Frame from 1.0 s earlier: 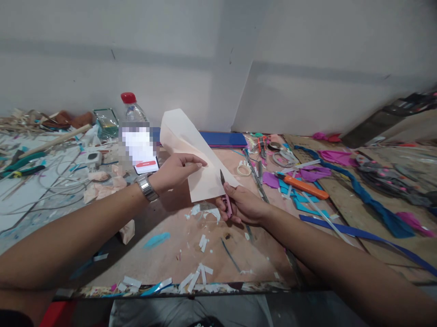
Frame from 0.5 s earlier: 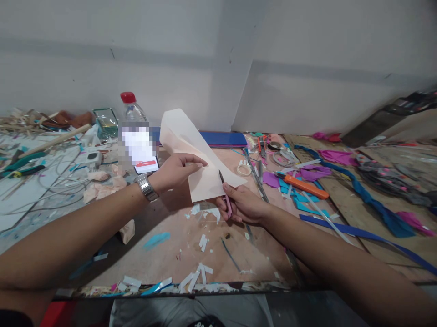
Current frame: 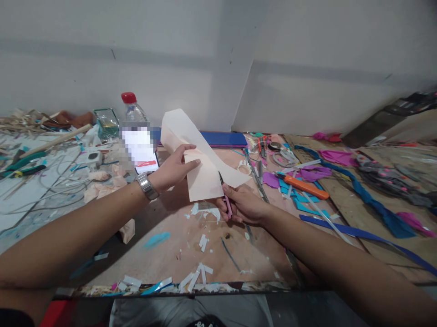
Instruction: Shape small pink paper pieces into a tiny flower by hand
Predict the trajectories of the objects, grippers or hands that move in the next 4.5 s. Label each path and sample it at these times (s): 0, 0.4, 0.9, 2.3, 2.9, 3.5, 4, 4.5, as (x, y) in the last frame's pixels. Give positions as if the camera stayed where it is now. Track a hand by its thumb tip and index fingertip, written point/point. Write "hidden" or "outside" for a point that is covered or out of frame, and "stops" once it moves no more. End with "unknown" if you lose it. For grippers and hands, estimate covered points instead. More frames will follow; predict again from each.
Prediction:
pale pink paper sheet: (198, 156) (198, 157) (202, 158) (205, 161) (199, 169) (208, 173) (212, 165) (204, 170)
pink-handled scissors: (226, 195) (226, 198) (227, 193) (224, 201) (221, 207) (217, 214) (214, 212) (219, 212)
left hand: (200, 161)/(197, 147) (198, 157)/(194, 145) (201, 164)/(200, 146) (199, 157)/(201, 149) (198, 175)/(201, 148) (199, 169)/(207, 156) (203, 170)/(209, 135) (198, 169)/(196, 146)
right hand: (223, 184)/(222, 208) (223, 187)/(220, 201) (225, 183)/(222, 201) (222, 189)/(221, 210) (213, 219)/(213, 215) (214, 228)/(218, 222) (214, 227)/(216, 222) (214, 227)/(215, 226)

